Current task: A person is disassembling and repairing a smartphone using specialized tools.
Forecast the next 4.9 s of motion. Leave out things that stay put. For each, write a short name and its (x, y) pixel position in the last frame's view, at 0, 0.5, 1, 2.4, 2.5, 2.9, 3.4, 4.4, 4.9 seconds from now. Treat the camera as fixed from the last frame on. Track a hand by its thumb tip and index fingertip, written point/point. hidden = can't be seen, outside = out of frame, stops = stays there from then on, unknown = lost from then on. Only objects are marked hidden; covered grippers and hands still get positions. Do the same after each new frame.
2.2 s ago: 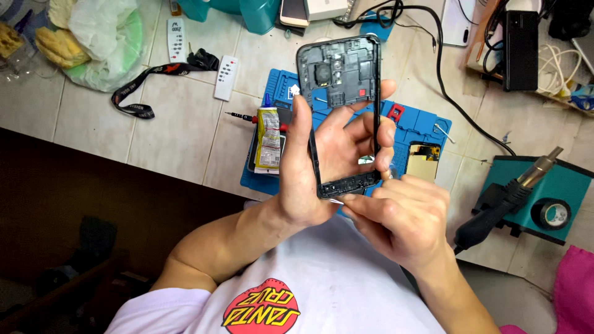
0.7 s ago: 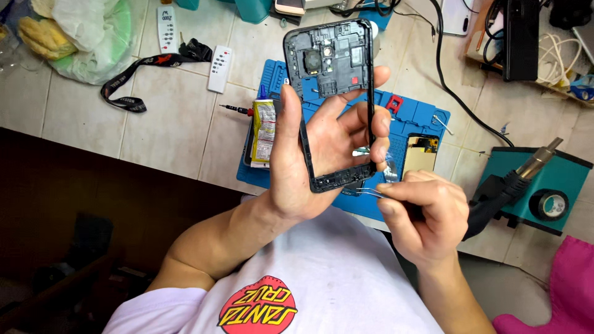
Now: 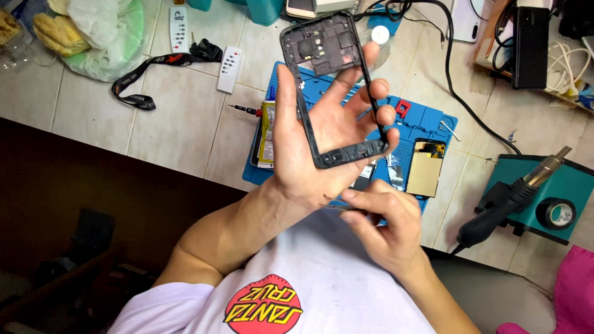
black phone midframe: (334, 89) (330, 86) (306, 89) (333, 145) (337, 156) (333, 163) (331, 181) (343, 188) (346, 190)
metal tweezers with black grip: (362, 212) (368, 209) (346, 200) (413, 170) (418, 164) (410, 148) (411, 147) (396, 164) (398, 165)
left hand: (280, 68)/(374, 52) (278, 65)/(373, 49) (256, 74)/(345, 52) (290, 125)/(383, 146) (296, 132)/(386, 149) (303, 134)/(352, 91) (305, 125)/(350, 113) (312, 143)/(371, 125) (316, 144)/(370, 123)
right hand: (347, 214)/(350, 197) (354, 208)/(364, 208) (323, 195)/(328, 198) (395, 163)/(401, 157) (408, 154)/(403, 150) (408, 137)/(405, 137) (397, 142)/(396, 137) (377, 145)/(389, 154) (384, 146)/(397, 167)

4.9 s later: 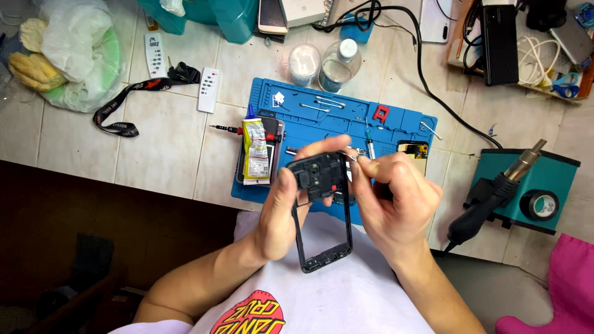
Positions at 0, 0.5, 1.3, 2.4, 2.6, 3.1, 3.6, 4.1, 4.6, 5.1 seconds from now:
metal tweezers with black grip: (373, 179) (373, 184) (380, 179) (371, 177) (373, 178) (379, 182) (371, 177) (363, 177) (355, 179) (362, 177)
left hand: (285, 171)/(342, 140) (284, 166)/(346, 142) (283, 162)/(347, 138) (288, 163)/(346, 138) (288, 164)/(344, 138) (291, 166)/(348, 137) (295, 167)/(349, 140) (293, 158)/(352, 142) (299, 161)/(355, 147) (289, 160)/(346, 145)
right hand: (358, 161)/(372, 181) (355, 167)/(367, 178) (360, 171)/(365, 173) (355, 166)/(360, 166) (358, 169)/(363, 173) (365, 172)/(370, 178) (356, 166)/(361, 168) (348, 165)/(358, 173) (343, 164)/(350, 173) (355, 161)/(354, 166)

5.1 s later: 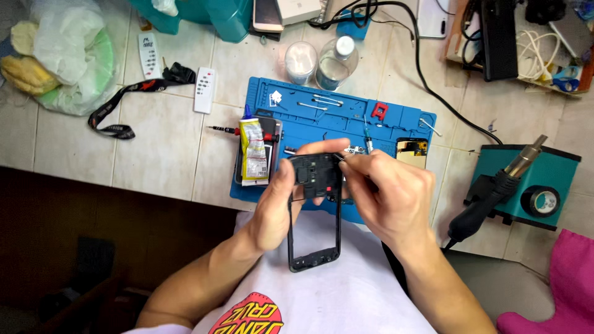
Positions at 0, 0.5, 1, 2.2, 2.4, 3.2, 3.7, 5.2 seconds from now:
metal tweezers with black grip: (361, 177) (350, 177) (344, 181) (362, 172) (353, 172) (362, 175) stops
left hand: (285, 162)/(344, 145) (292, 163)/(346, 147) (300, 164)/(354, 150) (282, 159)/(341, 134) (289, 158)/(345, 137) (284, 156)/(341, 133) (283, 158)/(341, 132) (287, 160)/(340, 134)
right hand: (353, 160)/(353, 166) (345, 162)/(344, 170) (335, 164)/(334, 172) (351, 155)/(354, 162) (343, 155)/(348, 166) (349, 155)/(357, 170) (353, 159)/(362, 164) (352, 159)/(359, 169)

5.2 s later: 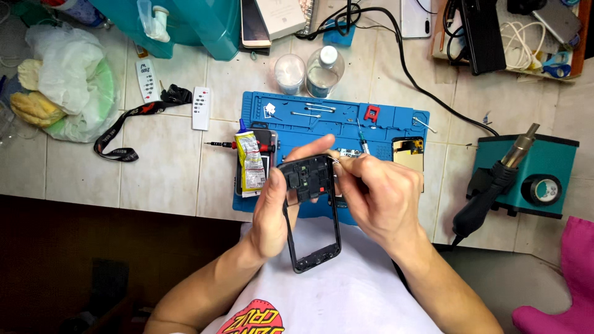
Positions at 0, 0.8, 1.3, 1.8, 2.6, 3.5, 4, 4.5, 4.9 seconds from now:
black phone midframe: (310, 212) (307, 213) (305, 212) (291, 219) (271, 209) (327, 225) (328, 235) (316, 226) (315, 219)
metal tweezers with black grip: (355, 179) (351, 179) (349, 180) (350, 184) (342, 189) (378, 194) (377, 198) (371, 196) (374, 184)
left hand: (275, 171)/(328, 141) (274, 174)/(327, 144) (272, 175)/(326, 142) (249, 178)/(317, 142) (234, 168)/(311, 138) (293, 194)/(349, 144) (292, 213)/(346, 148) (283, 206)/(335, 145) (282, 197)/(333, 140)
right hand: (342, 164)/(350, 173) (339, 165)/(349, 178) (338, 166)/(351, 181) (332, 173)/(340, 174) (324, 171)/(332, 173) (359, 173)/(366, 178) (358, 183)/(369, 184) (350, 175)/(355, 182) (355, 172)/(374, 157)

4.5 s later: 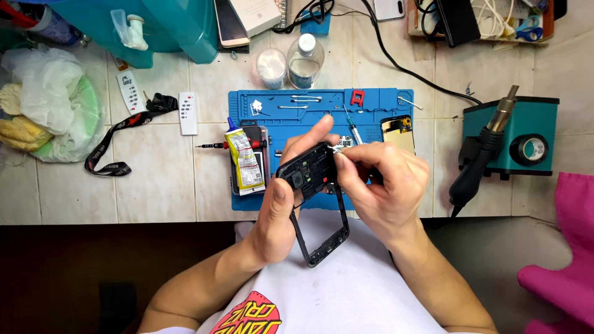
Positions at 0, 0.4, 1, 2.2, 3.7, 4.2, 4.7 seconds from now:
black phone midframe: (314, 202) (312, 197) (315, 197) (268, 196) (268, 134) (272, 133) (277, 129)
metal tweezers with black grip: (364, 171) (366, 159) (339, 155) (333, 163) (370, 198) (367, 195) (372, 194)
left hand: (278, 183)/(323, 124) (276, 176)/(321, 120) (295, 169)/(319, 117) (205, 151)/(264, 93) (235, 170)/(293, 113) (249, 171)/(297, 117) (252, 170)/(301, 112)
right hand: (342, 153)/(347, 159) (346, 149)/(362, 133) (340, 150)/(341, 147) (313, 169)/(324, 171) (368, 204)/(362, 183) (355, 190)/(356, 183) (361, 185)/(361, 187)

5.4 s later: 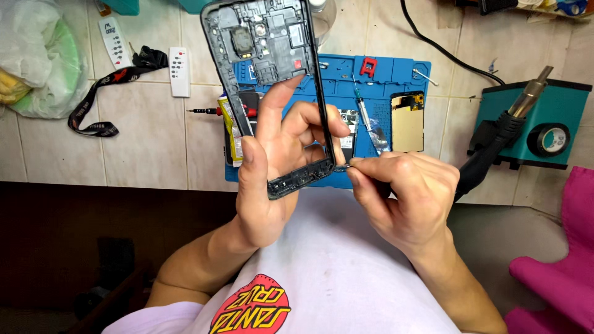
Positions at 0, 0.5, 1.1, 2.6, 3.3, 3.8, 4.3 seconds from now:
black phone midframe: (274, 96) (276, 95) (279, 93) (294, 92) (307, 94) (324, 97) (297, 94)
metal tweezers with black grip: (369, 176) (370, 175) (371, 173) (347, 189) (348, 194) (344, 185) (353, 175)
left hand: (244, 141)/(308, 80) (247, 139)/(308, 80) (251, 138)/(311, 76) (262, 139)/(327, 75) (284, 135)/(337, 81) (299, 123)/(348, 91) (229, 126)/(332, 83)
right hand: (354, 166)/(360, 166) (355, 164)/(363, 166) (356, 164)/(365, 164) (333, 181)/(345, 181) (318, 183)/(324, 180) (335, 176)/(337, 177) (342, 170)/(349, 185)

